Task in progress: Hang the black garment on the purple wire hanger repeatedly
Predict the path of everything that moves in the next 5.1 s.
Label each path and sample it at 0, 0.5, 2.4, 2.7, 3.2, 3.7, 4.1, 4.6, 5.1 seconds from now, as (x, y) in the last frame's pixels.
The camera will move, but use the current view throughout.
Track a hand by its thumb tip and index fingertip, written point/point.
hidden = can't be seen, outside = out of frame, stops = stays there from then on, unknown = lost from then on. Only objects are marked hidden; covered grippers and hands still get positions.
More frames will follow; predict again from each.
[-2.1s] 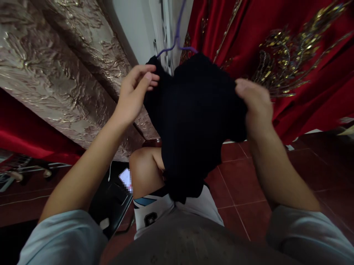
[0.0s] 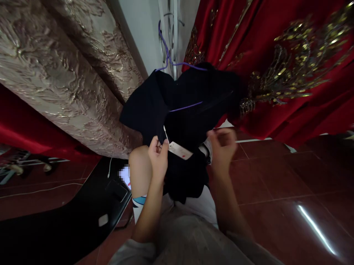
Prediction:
black garment: (180, 121) (180, 124) (183, 127) (176, 121) (184, 142) (182, 166) (180, 155) (176, 142) (181, 138)
left hand: (169, 139)/(166, 143) (186, 157)/(183, 146) (176, 95)/(171, 95) (112, 90)/(121, 98) (160, 127)/(159, 130) (162, 130)/(160, 129) (162, 150)/(162, 149) (121, 112)/(128, 112) (144, 92)/(148, 86)
right hand: (210, 129)/(216, 131) (183, 144)/(183, 154) (184, 104)/(185, 115) (176, 130)/(179, 137) (185, 143)/(189, 142) (171, 134)/(181, 142) (173, 103)/(171, 105) (191, 100)/(198, 109) (223, 96)/(212, 96)

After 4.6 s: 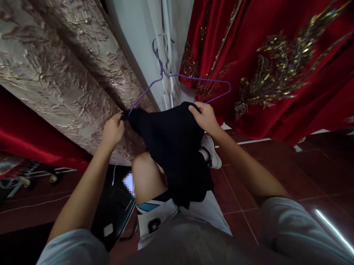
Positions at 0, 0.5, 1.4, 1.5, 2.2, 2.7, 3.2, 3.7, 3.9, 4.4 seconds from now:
black garment: (177, 146) (181, 142) (188, 128) (190, 130) (192, 111) (170, 166) (175, 146) (179, 128) (179, 136) (177, 129)
purple wire hanger: (166, 79) (168, 78) (164, 75) (165, 77) (151, 72) (134, 134) (177, 93) (171, 71) (173, 80) (173, 80)
left hand: (125, 121)/(131, 120) (146, 101)/(149, 96) (137, 90)/(143, 90) (150, 86)/(154, 85) (144, 96)/(143, 93) (156, 116)/(160, 112) (145, 130)/(157, 129) (155, 130)/(151, 125) (156, 141)/(155, 138) (155, 154)/(144, 146)
right hand: (188, 106)/(196, 114) (217, 101)/(207, 102) unknown

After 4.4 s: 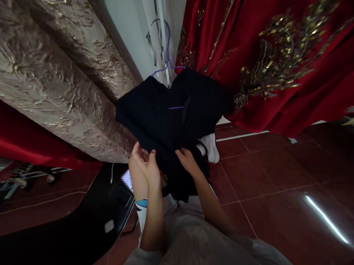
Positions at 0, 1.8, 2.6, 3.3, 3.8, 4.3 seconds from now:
black garment: (174, 125) (185, 129) (181, 148) (174, 147) (188, 125) (185, 121)
left hand: (152, 151)/(139, 143) (156, 126)/(155, 131) (151, 127)/(153, 126) (139, 97)/(142, 88) (140, 89)/(141, 89) (132, 88)/(134, 94)
right hand: (176, 150)/(177, 155) (187, 132)/(186, 141) (174, 99)/(172, 95) (188, 110)/(186, 112) unknown

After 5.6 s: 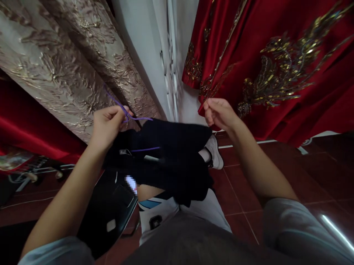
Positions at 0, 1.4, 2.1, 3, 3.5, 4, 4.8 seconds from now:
black garment: (171, 158) (184, 130) (183, 129) (179, 131) (181, 132) (185, 131) (185, 161)
purple wire hanger: (130, 120) (171, 81) stops
left hand: (130, 109)/(132, 118) (178, 137)/(177, 130) (184, 149)/(177, 140) (182, 149)/(183, 152) (182, 105)/(180, 104) (146, 125)/(149, 129) (167, 153)/(163, 154)
right hand: (204, 102)/(197, 113) (186, 135)/(189, 144) (185, 150)/(184, 157) (184, 103)/(180, 111) (180, 102)/(183, 113) (174, 140)/(175, 147) (177, 127)/(171, 125)

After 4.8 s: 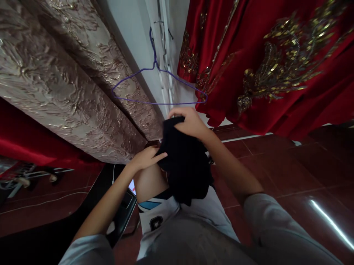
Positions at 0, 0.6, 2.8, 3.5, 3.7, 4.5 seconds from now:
black garment: (184, 160) (176, 145) (196, 106) (160, 176) (170, 137) (172, 126)
purple wire hanger: (157, 74) (157, 74) (157, 61) (161, 122) (177, 76) (173, 54)
left hand: (164, 153)/(160, 153) (134, 134)/(136, 136) (141, 93)/(139, 95) (172, 117)/(172, 104) (137, 114)/(153, 114) (151, 124)/(148, 120)
right hand: (173, 125)/(167, 123) (180, 109)/(174, 105) (274, 36)/(229, 51) (179, 133)/(177, 107) (194, 115)/(206, 84) (197, 97)/(208, 63)

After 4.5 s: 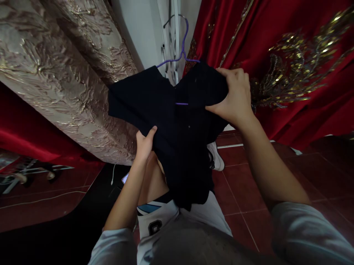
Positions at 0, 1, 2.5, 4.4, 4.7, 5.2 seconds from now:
black garment: (177, 129) (179, 129) (183, 128) (190, 160) (186, 168) (184, 158)
purple wire hanger: (181, 60) (180, 75) stops
left hand: (156, 126)/(153, 122) (160, 155)/(156, 150) (181, 158)/(182, 152) (180, 148)/(186, 149) (167, 147)/(170, 149) (149, 148)/(150, 149)
right hand: (202, 102)/(215, 70) (182, 145)/(186, 146) (185, 145)/(186, 153) (184, 146)/(182, 146) (171, 132)/(166, 120) (185, 113)/(181, 108)

